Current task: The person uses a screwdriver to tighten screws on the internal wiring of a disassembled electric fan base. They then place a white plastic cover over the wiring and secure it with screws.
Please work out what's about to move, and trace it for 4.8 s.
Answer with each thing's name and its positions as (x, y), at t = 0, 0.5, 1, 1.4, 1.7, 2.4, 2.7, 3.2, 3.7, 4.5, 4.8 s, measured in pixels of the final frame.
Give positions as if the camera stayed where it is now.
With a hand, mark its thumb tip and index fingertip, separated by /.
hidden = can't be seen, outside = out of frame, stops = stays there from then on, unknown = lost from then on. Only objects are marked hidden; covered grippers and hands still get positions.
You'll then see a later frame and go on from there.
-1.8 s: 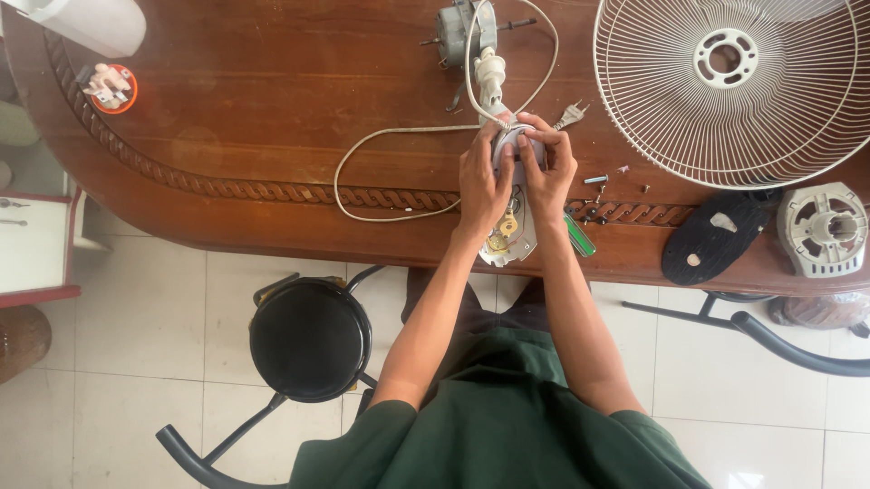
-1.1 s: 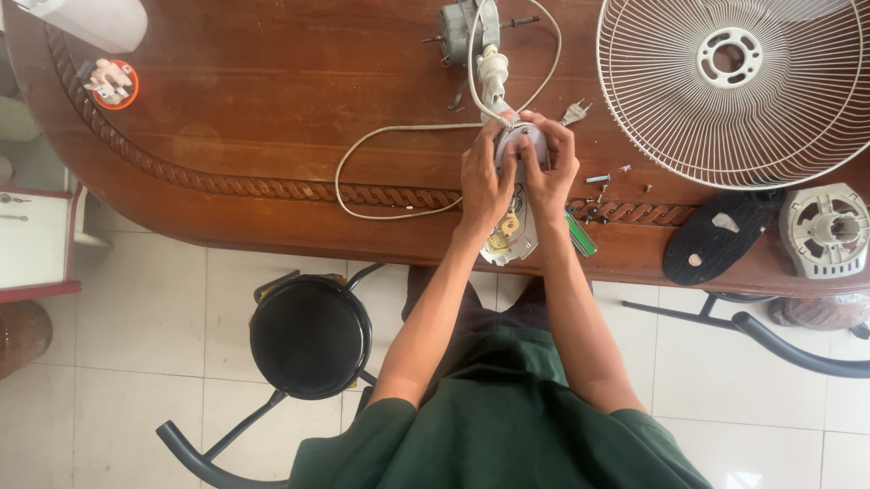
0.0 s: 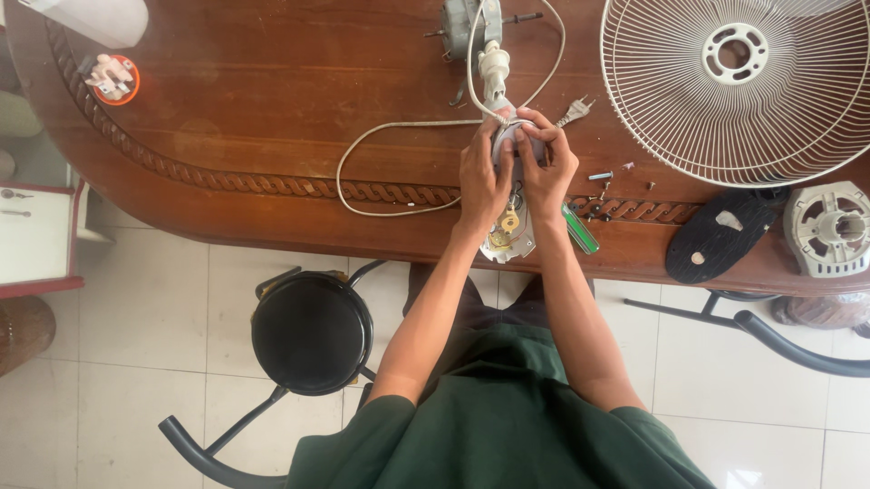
right hand: (519, 132)/(528, 135) (522, 134)/(525, 126) (520, 132)/(526, 129) (520, 129)/(527, 131) (520, 132)/(526, 122) (522, 132)/(532, 127) (512, 129)/(524, 131) (575, 216)/(599, 196) (572, 246)/(586, 230) (612, 191)/(617, 187) (603, 180)/(614, 180)

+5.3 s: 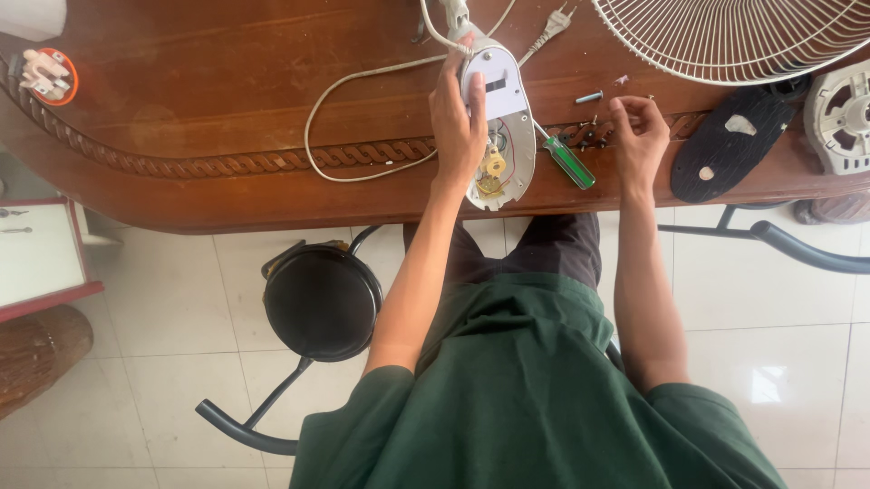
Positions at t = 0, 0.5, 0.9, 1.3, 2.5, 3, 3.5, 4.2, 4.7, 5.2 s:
small metal screw: (613, 101) (545, 101) (576, 94) (629, 96) (641, 99) stops
small metal screw: hidden hidden hidden hidden (530, 104) (517, 96) stops
right hand: (612, 100)/(615, 100) (554, 107)/(549, 93) (584, 102)/(583, 90) (623, 107)/(629, 98) (532, 112)/(544, 102) (517, 101)/(529, 95) (513, 98)/(523, 90) (515, 97)/(519, 85) (520, 99)/(522, 89) (515, 97)/(523, 92)

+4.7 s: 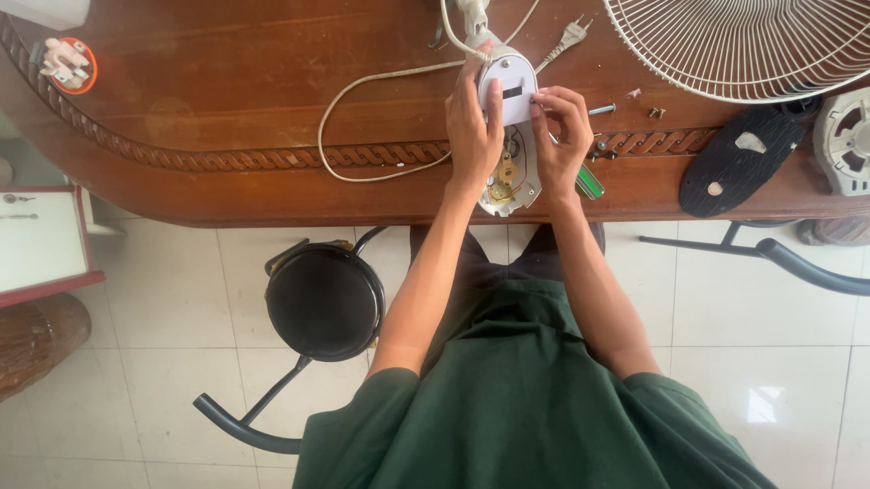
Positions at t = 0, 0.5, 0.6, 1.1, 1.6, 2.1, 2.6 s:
right hand: (535, 107)/(537, 97) (529, 104)/(538, 101) (529, 107)/(539, 100) (533, 107)/(541, 97) (555, 150)/(563, 135) (617, 158)/(617, 150) (587, 137)/(597, 136)

